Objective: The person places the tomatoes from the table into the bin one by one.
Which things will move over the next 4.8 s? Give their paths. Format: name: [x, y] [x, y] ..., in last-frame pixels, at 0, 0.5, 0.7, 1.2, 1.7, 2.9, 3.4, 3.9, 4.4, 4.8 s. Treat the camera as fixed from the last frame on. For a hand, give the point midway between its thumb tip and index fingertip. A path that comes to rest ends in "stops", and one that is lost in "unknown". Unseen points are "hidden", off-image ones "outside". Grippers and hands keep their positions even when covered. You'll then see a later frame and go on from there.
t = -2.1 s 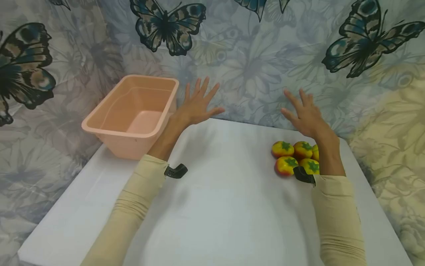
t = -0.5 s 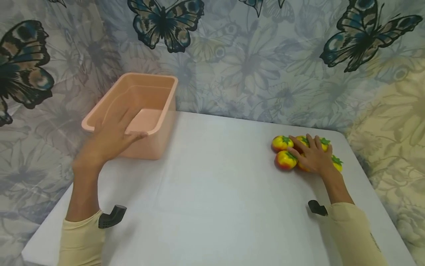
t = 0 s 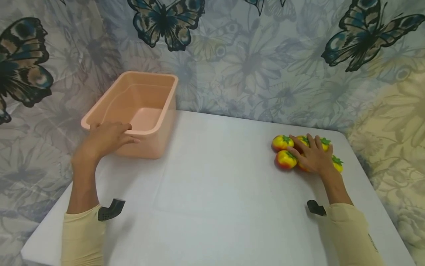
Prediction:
peach plastic bin: [132, 114] [144, 116] [148, 117] [197, 122] [222, 126] [227, 125] stops

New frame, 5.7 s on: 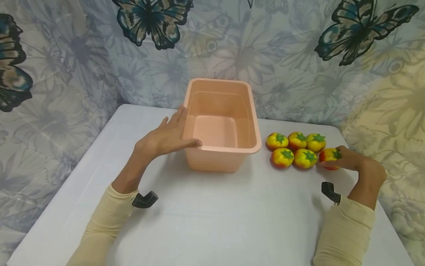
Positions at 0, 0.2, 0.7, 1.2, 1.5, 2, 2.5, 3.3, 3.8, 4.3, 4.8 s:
red and yellow tomato: [330, 158] [334, 155] [334, 141] [322, 124] [307, 119] [273, 111] [240, 125] [237, 148] stops
right hand: [337, 157] [342, 154] [340, 141] [327, 120] [312, 115] [276, 105] [243, 117] [285, 116] [312, 123] [328, 134] [325, 143]

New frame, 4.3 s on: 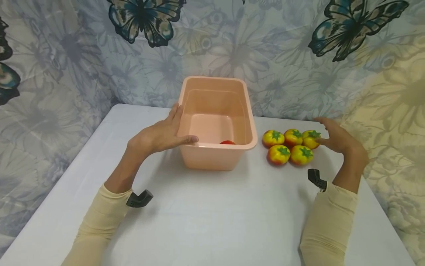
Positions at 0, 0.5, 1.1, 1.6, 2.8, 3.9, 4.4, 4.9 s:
red and yellow tomato: [311, 139] [313, 141] [318, 143] [329, 119] [323, 106] [209, 110] stops
right hand: [323, 131] [320, 139] [326, 143] [335, 118] [327, 101] [242, 117] [262, 113] [287, 112]

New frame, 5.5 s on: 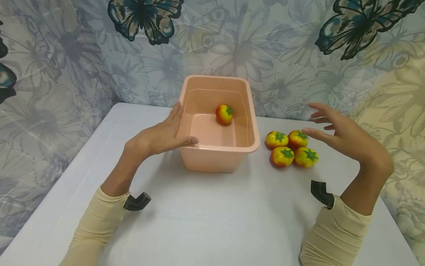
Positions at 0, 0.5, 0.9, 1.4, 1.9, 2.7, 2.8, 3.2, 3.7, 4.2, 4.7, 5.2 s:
red and yellow tomato: [306, 157] [306, 157] [306, 157] [304, 158] [314, 143] [331, 117] [333, 115] [334, 110] [334, 107] [333, 103] [322, 97] [290, 100]
right hand: [312, 117] [315, 142] [315, 154] [314, 160] unknown

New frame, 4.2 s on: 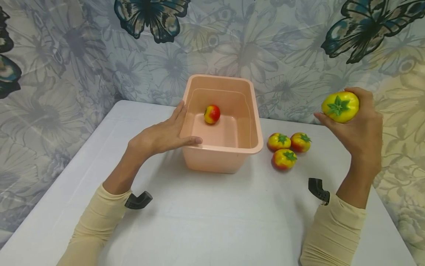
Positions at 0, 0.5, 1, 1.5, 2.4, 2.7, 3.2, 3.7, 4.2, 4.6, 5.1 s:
red and yellow tomato: [341, 106] [330, 100] [297, 103] [240, 117] [208, 128] stops
right hand: [339, 101] [335, 95] [305, 97] [255, 113] [283, 113] [295, 113] [311, 115] [313, 125] [308, 137] [304, 142] [304, 137]

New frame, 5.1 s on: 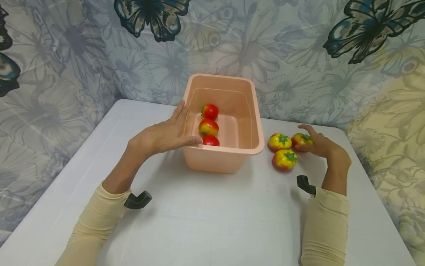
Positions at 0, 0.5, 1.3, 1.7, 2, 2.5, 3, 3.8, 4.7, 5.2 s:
red and yellow tomato: [301, 142] [301, 143] [332, 112] [335, 107] [332, 105] [318, 102] [295, 97] [230, 146] stops
right hand: [305, 138] [310, 144] [336, 109] [342, 102] [341, 99] [329, 94] [304, 89] [259, 106] [281, 104] [293, 109]

